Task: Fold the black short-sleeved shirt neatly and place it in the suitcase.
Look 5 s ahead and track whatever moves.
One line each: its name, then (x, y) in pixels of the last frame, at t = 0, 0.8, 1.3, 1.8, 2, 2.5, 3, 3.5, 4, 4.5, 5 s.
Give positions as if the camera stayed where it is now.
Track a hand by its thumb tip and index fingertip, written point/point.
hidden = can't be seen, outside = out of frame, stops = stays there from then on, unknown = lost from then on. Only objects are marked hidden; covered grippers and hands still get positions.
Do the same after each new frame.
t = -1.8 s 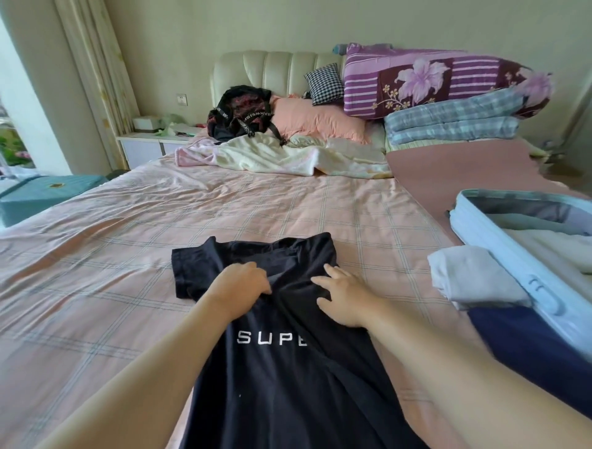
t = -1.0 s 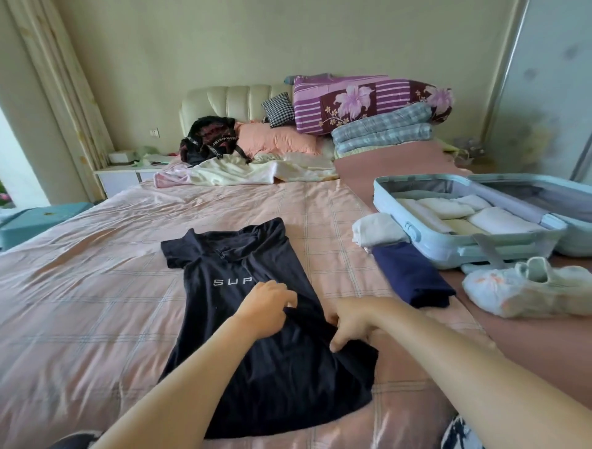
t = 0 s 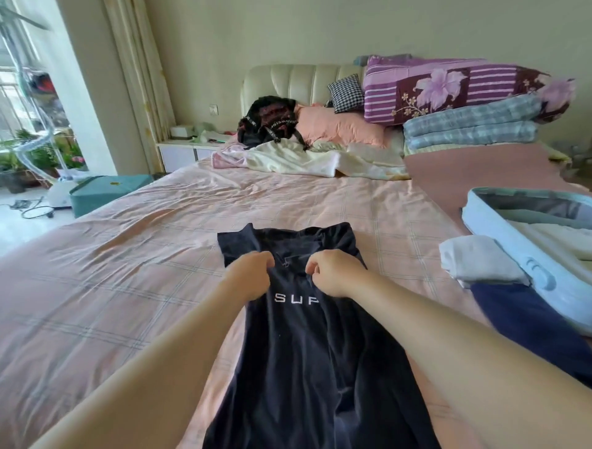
black short-sleeved shirt: (310, 333) (310, 300) (329, 301) (335, 297) (331, 298) (325, 360) (367, 405) (368, 394) (367, 395) (359, 362) (344, 335)
left hand: (257, 273)/(271, 267) (273, 216)/(279, 211) (309, 241)/(306, 229) (305, 241)/(298, 225) (302, 250)/(299, 239) (291, 342)/(277, 333) (341, 406)/(340, 389) outside/(349, 413) outside (318, 336)/(325, 334) (332, 352)/(321, 315)
right hand: (318, 273)/(305, 273) (296, 227)/(300, 228) (359, 237)/(359, 231) (353, 246)/(362, 224) (337, 256)/(333, 247) (303, 354)/(304, 318) (325, 346)/(323, 366) (413, 429)/(400, 383) outside (401, 333)/(386, 318) (358, 357)/(353, 326)

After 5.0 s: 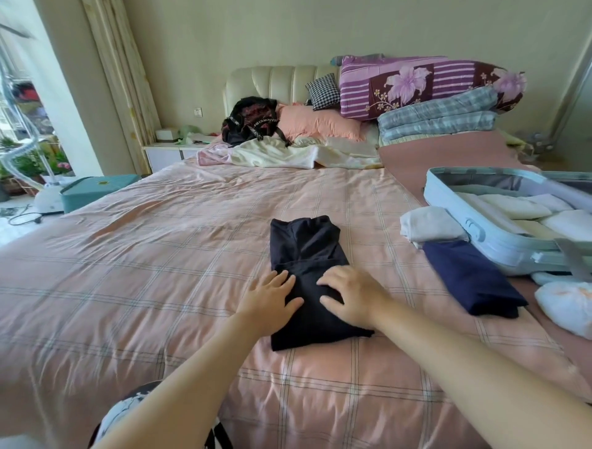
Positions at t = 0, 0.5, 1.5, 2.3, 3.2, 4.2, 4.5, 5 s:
black short-sleeved shirt: (311, 282) (315, 281) (314, 266) (304, 245) (316, 260) (465, 260) (422, 264) (424, 277)
left hand: (301, 295)/(293, 270) (291, 299)/(282, 309) (299, 296)/(304, 276) (300, 263)/(293, 229) (305, 238)/(283, 226) (453, 249)/(433, 231) (410, 248)/(399, 237) (417, 241)/(418, 237)
right hand: (321, 295)/(318, 275) (352, 297)/(365, 302) (342, 291)/(325, 273) (318, 263)/(311, 231) (328, 248)/(331, 247) (479, 249)/(486, 251) (435, 251)/(443, 252) (424, 252)/(419, 243)

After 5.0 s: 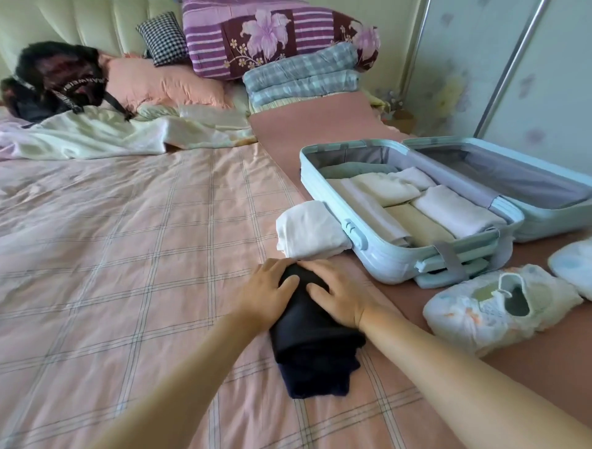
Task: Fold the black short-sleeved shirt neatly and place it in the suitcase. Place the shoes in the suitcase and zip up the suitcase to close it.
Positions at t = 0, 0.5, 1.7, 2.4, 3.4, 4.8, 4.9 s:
black short-sleeved shirt: (310, 319) (300, 304) (333, 239) stops
folded navy garment: (317, 378) (309, 393) hidden hidden hidden hidden hidden
folded white garment: (312, 230) (312, 230) (312, 230) (312, 230) (312, 230) (271, 174) (300, 152)
gray fabric suitcase divider flap: (504, 176) (504, 176) (504, 176) (470, 190) (426, 184) stops
left hand: (294, 274)/(297, 259) (288, 281)/(263, 262) (516, 131)/(505, 134) (505, 170)/(502, 162) (314, 166)/(316, 168) (259, 147)/(263, 167) (290, 124)/(285, 142)
right hand: (306, 286)/(300, 266) (304, 289)/(319, 256) (566, 151)/(547, 155) (521, 182)/(525, 184) (363, 163)/(346, 167) (279, 171)/(276, 161) (309, 151)/(304, 144)

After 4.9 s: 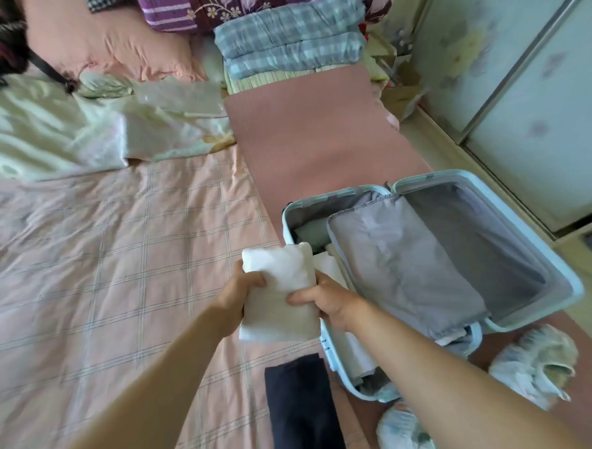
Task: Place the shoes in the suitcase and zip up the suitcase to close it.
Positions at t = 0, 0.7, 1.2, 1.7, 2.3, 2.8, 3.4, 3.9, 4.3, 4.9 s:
black short-sleeved shirt: (303, 405) hidden hidden hidden (307, 437) (296, 429) (414, 268) (482, 209) (459, 203) (438, 209)
folded navy garment: hidden hidden hidden hidden outside outside (441, 335) (496, 233) hidden hidden
folded white garment: (279, 293) (457, 212) (421, 217) stops
left hand: (269, 284)/(264, 264) (450, 206)/(435, 199) (426, 213)/(421, 206) (408, 218)/(408, 208) (280, 386)/(268, 362) (273, 412)/(270, 393) (416, 250)/(393, 229) (492, 192)/(472, 182) (458, 216)/(451, 196) (439, 229)/(423, 191)
right hand: (289, 305)/(284, 281) (465, 202)/(460, 198) (426, 219)/(415, 206) (429, 220)/(423, 211) (303, 401)/(303, 364) (302, 425)/(301, 396) (432, 268)/(430, 247) (496, 204)/(499, 197) (464, 212)/(483, 213) (446, 205)/(454, 188)

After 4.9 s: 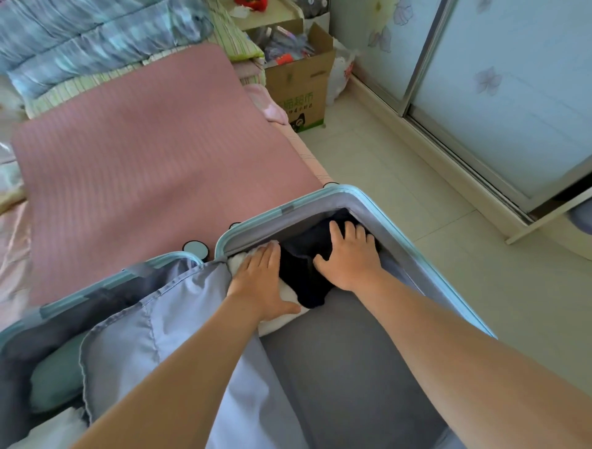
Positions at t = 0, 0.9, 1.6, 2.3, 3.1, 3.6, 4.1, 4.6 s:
black short-sleeved shirt: (314, 255) (332, 249) stops
shoe in patterned plastic cover: outside outside outside (412, 386) (398, 415) (392, 419) stops
left hand: (301, 303)/(275, 238) (324, 304)/(315, 272) outside (366, 439)/outside outside/(372, 421) outside outside outside
right hand: (316, 254)/(332, 219) (336, 292)/(338, 267) outside outside/(444, 424) outside/(388, 399) outside outside outside

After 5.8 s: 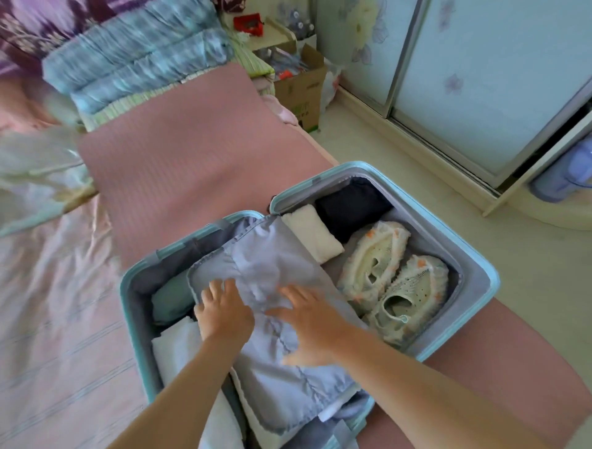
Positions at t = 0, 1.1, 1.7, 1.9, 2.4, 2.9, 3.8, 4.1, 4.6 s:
gray fabric suitcase divider flap: (273, 319) (379, 249) (363, 261) (371, 254) (371, 254) (371, 254) (371, 254) (370, 250) (364, 256)
left hand: (243, 302)/(232, 283) (358, 215)/(365, 167) (306, 242)/(302, 230) (346, 267)/(350, 263) (365, 327)/(376, 326) (376, 336)/(382, 335) (400, 349)/(395, 337) (448, 303)/(441, 288) (447, 228)/(440, 229)
right hand: (280, 357)/(266, 307) (428, 227)/(424, 203) (367, 249)/(357, 233) (380, 262)/(372, 255) (392, 353)/(387, 358) (399, 355)/(397, 361) (424, 326)/(431, 331) (483, 284)/(468, 281) (450, 224)/(445, 227)

